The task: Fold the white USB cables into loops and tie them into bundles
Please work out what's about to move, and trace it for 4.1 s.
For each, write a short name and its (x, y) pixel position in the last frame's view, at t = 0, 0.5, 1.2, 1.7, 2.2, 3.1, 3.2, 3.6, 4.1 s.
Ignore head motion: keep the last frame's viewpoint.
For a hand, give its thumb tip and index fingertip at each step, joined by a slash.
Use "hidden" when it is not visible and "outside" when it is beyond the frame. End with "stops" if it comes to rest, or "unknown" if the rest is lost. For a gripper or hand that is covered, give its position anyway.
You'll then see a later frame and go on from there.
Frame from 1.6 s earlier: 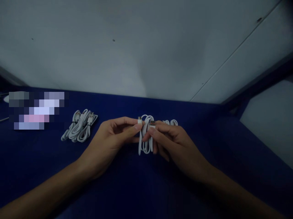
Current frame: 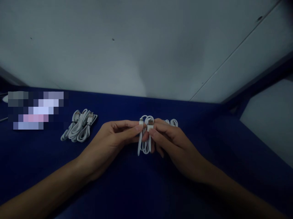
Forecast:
right hand: (150, 129)/(143, 144) (149, 129)/(145, 145) (149, 129)/(145, 145) (149, 129)/(147, 146) (149, 130)/(146, 147) (147, 130)/(149, 149) (147, 130)/(148, 149) (147, 130)/(149, 151) (147, 130)/(150, 151)

